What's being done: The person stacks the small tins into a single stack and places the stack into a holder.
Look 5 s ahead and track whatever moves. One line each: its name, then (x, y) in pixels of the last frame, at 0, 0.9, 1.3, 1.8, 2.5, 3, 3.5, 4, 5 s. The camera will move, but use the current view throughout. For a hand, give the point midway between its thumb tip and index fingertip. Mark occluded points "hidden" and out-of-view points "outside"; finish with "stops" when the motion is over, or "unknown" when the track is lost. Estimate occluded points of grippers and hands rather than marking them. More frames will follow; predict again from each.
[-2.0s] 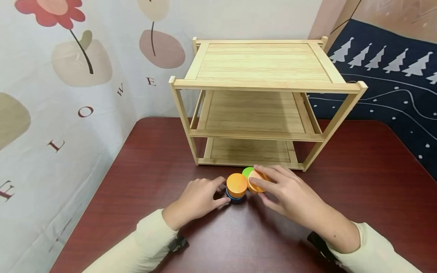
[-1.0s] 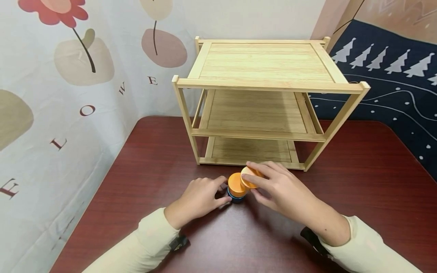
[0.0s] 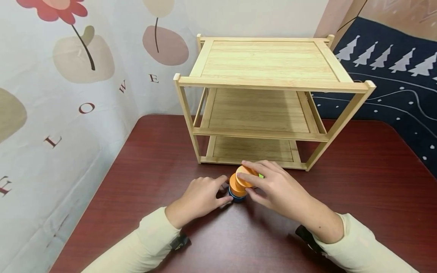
right hand: (237, 184) (232, 182) (231, 182) (235, 181) (242, 176) (245, 171) stops

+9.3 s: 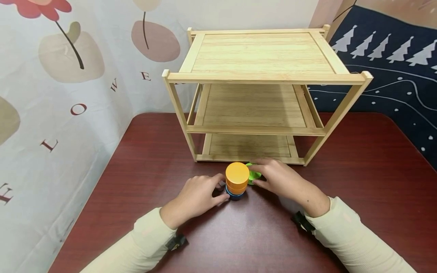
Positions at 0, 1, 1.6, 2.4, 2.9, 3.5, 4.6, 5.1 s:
green round tin: (253, 174) (254, 173) (255, 172) (255, 170) (256, 169) (256, 167) (257, 162) (258, 159)
right hand: (244, 176) (245, 175) (246, 174) (247, 174) (247, 173) (247, 169) (250, 165) (251, 163)

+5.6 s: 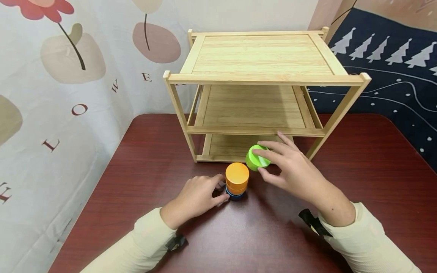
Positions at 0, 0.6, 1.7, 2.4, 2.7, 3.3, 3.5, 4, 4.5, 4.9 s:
green round tin: (257, 158) (255, 160) (245, 167) (242, 168) (241, 168) stops
right hand: (251, 162) (249, 164) (238, 172) (235, 173) (234, 173) (232, 172) (232, 173) (236, 170) (244, 161) (250, 154)

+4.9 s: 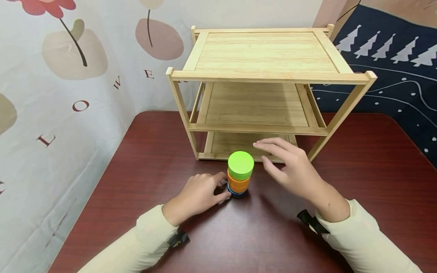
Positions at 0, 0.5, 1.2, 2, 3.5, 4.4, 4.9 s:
right hand: (253, 153) (256, 152) (250, 162) (243, 183) (238, 189) (235, 191) (235, 191)

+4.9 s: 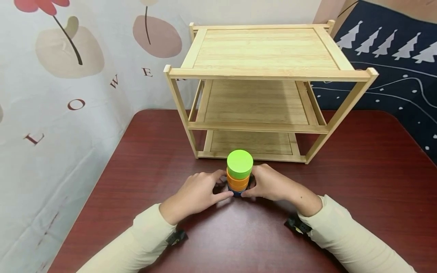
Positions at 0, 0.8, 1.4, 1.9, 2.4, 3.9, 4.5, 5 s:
green round tin: (240, 164) (240, 164) (240, 164) (239, 165) (235, 161) (243, 148) (244, 140) (246, 130)
orange round tin: (238, 181) (238, 181) (238, 181) (237, 182) (237, 179) (244, 169) (245, 163) (248, 154)
orange round tin: (238, 187) (238, 187) (239, 188) (239, 188) (238, 186) (245, 177) (247, 172) (249, 165)
dark blue round tin: (237, 193) (237, 193) (236, 194) (236, 194) (235, 192) (244, 184) (246, 179) (250, 173)
left hand: (223, 187) (225, 170) (227, 174) (227, 174) (224, 169) (231, 158) (232, 151) (234, 141)
right hand: (235, 190) (235, 190) (233, 190) (232, 191) (230, 185) (238, 174) (241, 170) (243, 163)

